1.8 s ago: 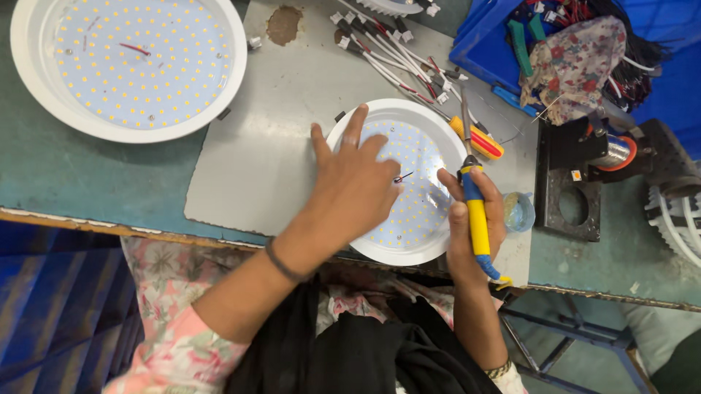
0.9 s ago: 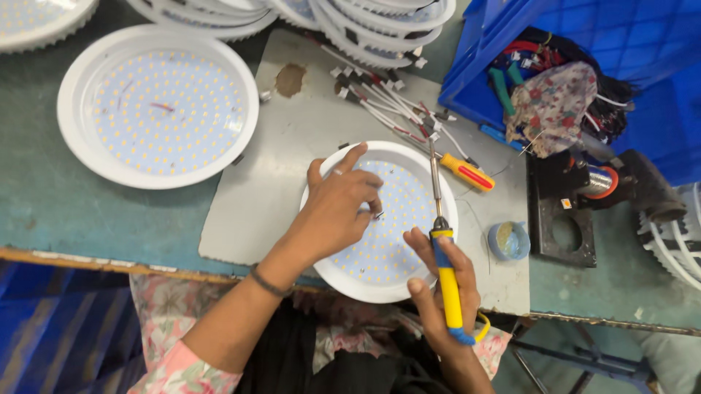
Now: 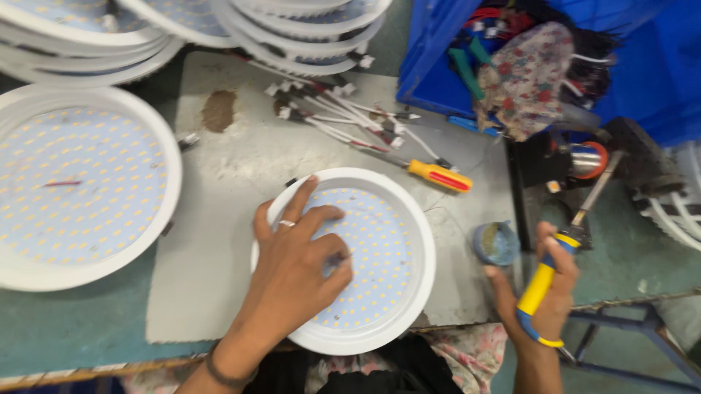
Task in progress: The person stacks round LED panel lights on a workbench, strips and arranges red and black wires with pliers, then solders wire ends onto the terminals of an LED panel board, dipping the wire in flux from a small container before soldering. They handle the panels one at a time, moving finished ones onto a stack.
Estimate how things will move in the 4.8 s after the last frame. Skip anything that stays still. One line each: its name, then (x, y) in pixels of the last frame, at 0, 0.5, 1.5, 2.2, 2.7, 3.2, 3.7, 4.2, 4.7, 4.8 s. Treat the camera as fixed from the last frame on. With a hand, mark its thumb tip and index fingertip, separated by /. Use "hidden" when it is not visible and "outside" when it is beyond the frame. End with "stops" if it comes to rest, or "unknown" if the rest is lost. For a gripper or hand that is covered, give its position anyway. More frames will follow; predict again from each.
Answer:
yellow and blue soldering iron: (551, 266) (552, 269) (438, 254) (581, 231) (567, 264) (511, 297) (509, 297) (524, 296) (509, 292) (509, 292)
small blue flux container: (496, 243) (491, 256) (383, 257) (512, 218) (484, 226) stops
round white LED panel: (344, 260) (341, 260) (362, 253) stops
left hand: (343, 264)/(338, 263) (341, 268)/(338, 262) (356, 256)/(350, 258) stops
right hand: (488, 267)/(547, 242) (463, 282)/(543, 254) (395, 283)/(415, 253) (498, 237)/(578, 214) (551, 280)/(576, 243) (499, 295)/(496, 277) (491, 292)/(491, 274) (506, 293)/(505, 272) (491, 287)/(492, 271) (490, 287)/(491, 271)

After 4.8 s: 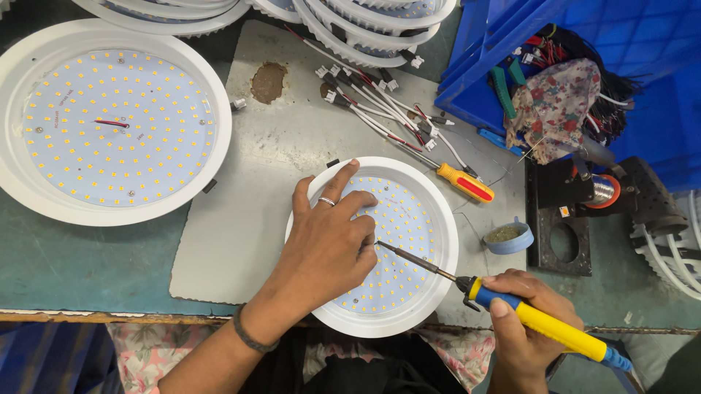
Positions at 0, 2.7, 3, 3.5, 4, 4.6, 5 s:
yellow and blue soldering iron: (510, 306) hidden hidden hidden (524, 265) (510, 240) (514, 263)
round white LED panel: (371, 247) outside stops
round white LED panel: (113, 123) (113, 123) (113, 123) (113, 123) (108, 112) (110, 112) (241, 232)
left hand: (367, 246)/(360, 248) outside outside outside (54, 130)/outside (71, 141)/(33, 132) (163, 178)/(168, 134)
right hand: (493, 299)/(495, 284) (539, 263)/(528, 250) (529, 255)/(518, 242) (519, 245)/(507, 234) (526, 285)/(530, 259) (500, 246)/(488, 229) (516, 287)/(523, 261)

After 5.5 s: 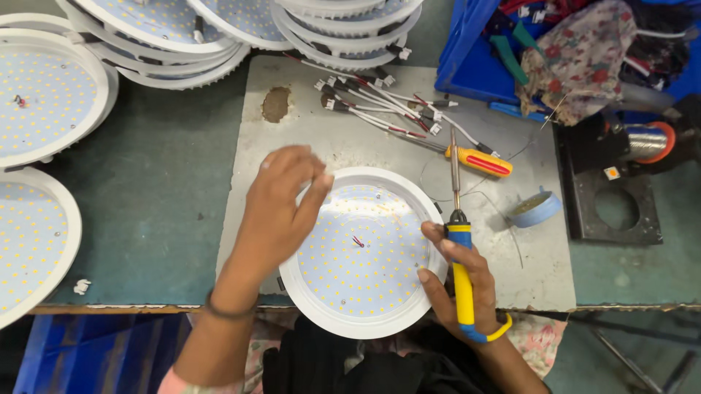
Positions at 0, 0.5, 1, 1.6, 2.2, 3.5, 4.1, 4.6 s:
yellow and blue soldering iron: (461, 257) (452, 254) (460, 209) (527, 234) (598, 224) (491, 238) (605, 223) (621, 233)
small blue flux container: (535, 209) (535, 209) (535, 209) (535, 209) (532, 214) (419, 250) (508, 221) (518, 232)
round white LED panel: (364, 252) (362, 255) (370, 213) (380, 221) (381, 243) (401, 248) (400, 247) (395, 248)
left hand: (333, 183)/(323, 185) (350, 256)/(347, 248) (366, 214)/(358, 216) (382, 226)/(377, 224) (382, 241)/(377, 233) (397, 243)/(395, 235) (390, 243)/(387, 246) (381, 241)/(380, 242)
right hand: (421, 272)/(442, 243) (416, 271)/(434, 238) (428, 234)/(446, 195) (467, 247)/(515, 215) (506, 239)/(583, 206) (432, 287)/(464, 241) (504, 254)/(583, 220) (537, 245)/(610, 220)

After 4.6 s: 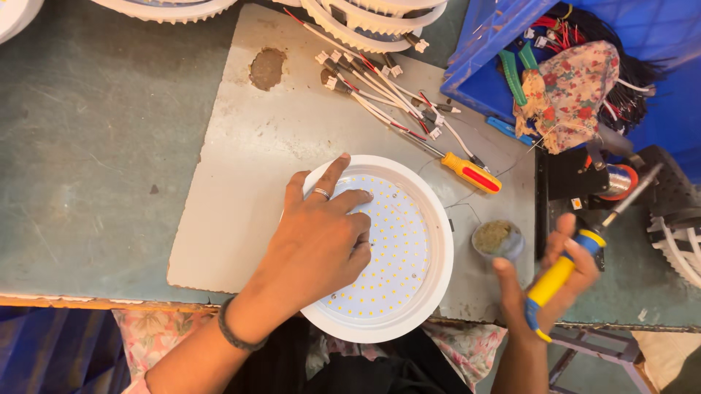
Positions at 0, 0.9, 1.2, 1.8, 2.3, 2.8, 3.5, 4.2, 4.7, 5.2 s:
yellow and blue soldering iron: (572, 259) (515, 312) (514, 311) (507, 309) (514, 305) (524, 302) (551, 280) (547, 263) (548, 272) (530, 253)
round white LED panel: (370, 248) (371, 246) (370, 246) (369, 245) (370, 246) (370, 245) (364, 246) (295, 232) (364, 235) (365, 237)
left hand: (358, 240)/(355, 240) (361, 241)/(357, 240) (361, 241)/(357, 238) (362, 244)/(358, 241) (362, 244)/(358, 241) (362, 244)/(358, 240) (298, 290)/(309, 249) (287, 154)/(298, 128) (342, 195)/(352, 181) (363, 245)/(362, 244)
right hand: (496, 260)/(566, 247) (511, 308)/(499, 292) (511, 305)/(500, 291) (499, 308)/(494, 289) (509, 300)/(501, 278) (523, 295)/(510, 277) (563, 282)/(537, 263) (541, 282)/(553, 251) (476, 275)/(544, 257) (461, 261)/(527, 237)

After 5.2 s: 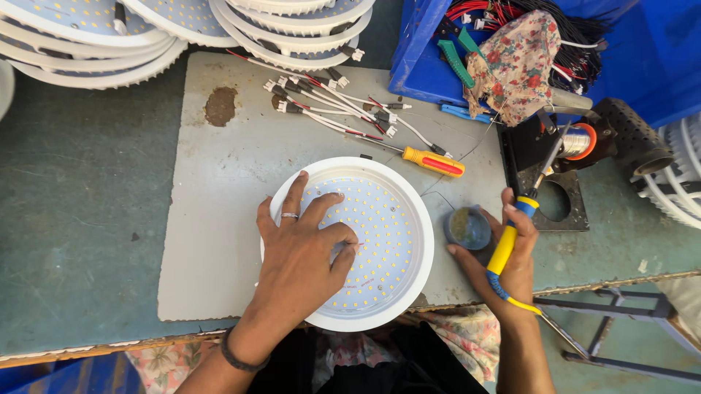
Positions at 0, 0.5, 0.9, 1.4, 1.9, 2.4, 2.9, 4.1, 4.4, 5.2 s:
yellow and blue soldering iron: (515, 227) (469, 244) (461, 243) (455, 244) (456, 243) (455, 244) (461, 239) (570, 245) (554, 284) (526, 272)
small blue flux container: (468, 228) (411, 251) (402, 253) (400, 254) (402, 254) (402, 257) (401, 256) (483, 214) stops
round white LED panel: (348, 243) (364, 256) (367, 254) (366, 253) (366, 254) (365, 252) (364, 253) (362, 255) (365, 255) (368, 253)
left hand: (349, 251)/(348, 250) (367, 264)/(364, 260) (371, 259)/(369, 254) (370, 256)/(367, 252) (368, 256)/(365, 253) (368, 253)/(364, 253) (367, 257)/(364, 255) (355, 254)/(351, 257) stops
right hand: (453, 248)/(508, 211) (416, 283)/(453, 242) (414, 282)/(440, 243) (410, 282)/(432, 243) (410, 284)/(433, 244) (410, 288)/(432, 244) (405, 287)/(442, 235) (545, 259)/(580, 226) (564, 289)/(566, 269) (530, 264)/(519, 258)

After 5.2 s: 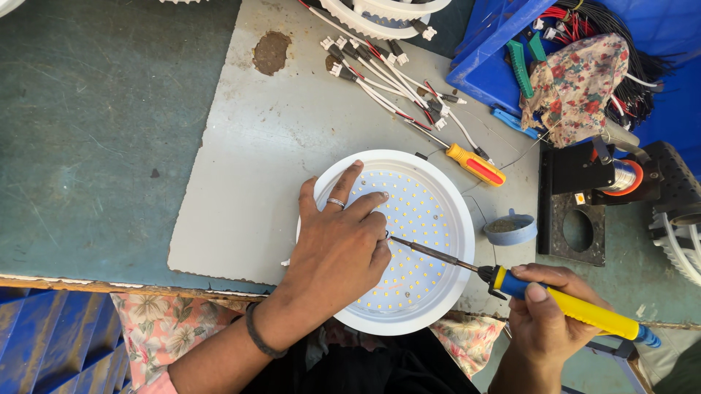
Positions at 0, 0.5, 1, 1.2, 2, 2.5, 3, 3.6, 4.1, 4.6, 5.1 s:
yellow and blue soldering iron: (532, 293) (534, 293) (544, 293) (541, 290) (547, 291) (536, 291) (536, 290) (544, 292) (535, 291) (539, 299) (532, 301)
right hand: (539, 287)/(528, 278) (538, 287)/(526, 276) (546, 290)/(534, 276) (547, 285)/(534, 274) (551, 288)/(540, 273) (540, 290)/(529, 273) (542, 288)/(530, 273) (548, 294)/(535, 275) (539, 290)/(526, 271) (538, 302)/(530, 279) (525, 304)/(522, 282)

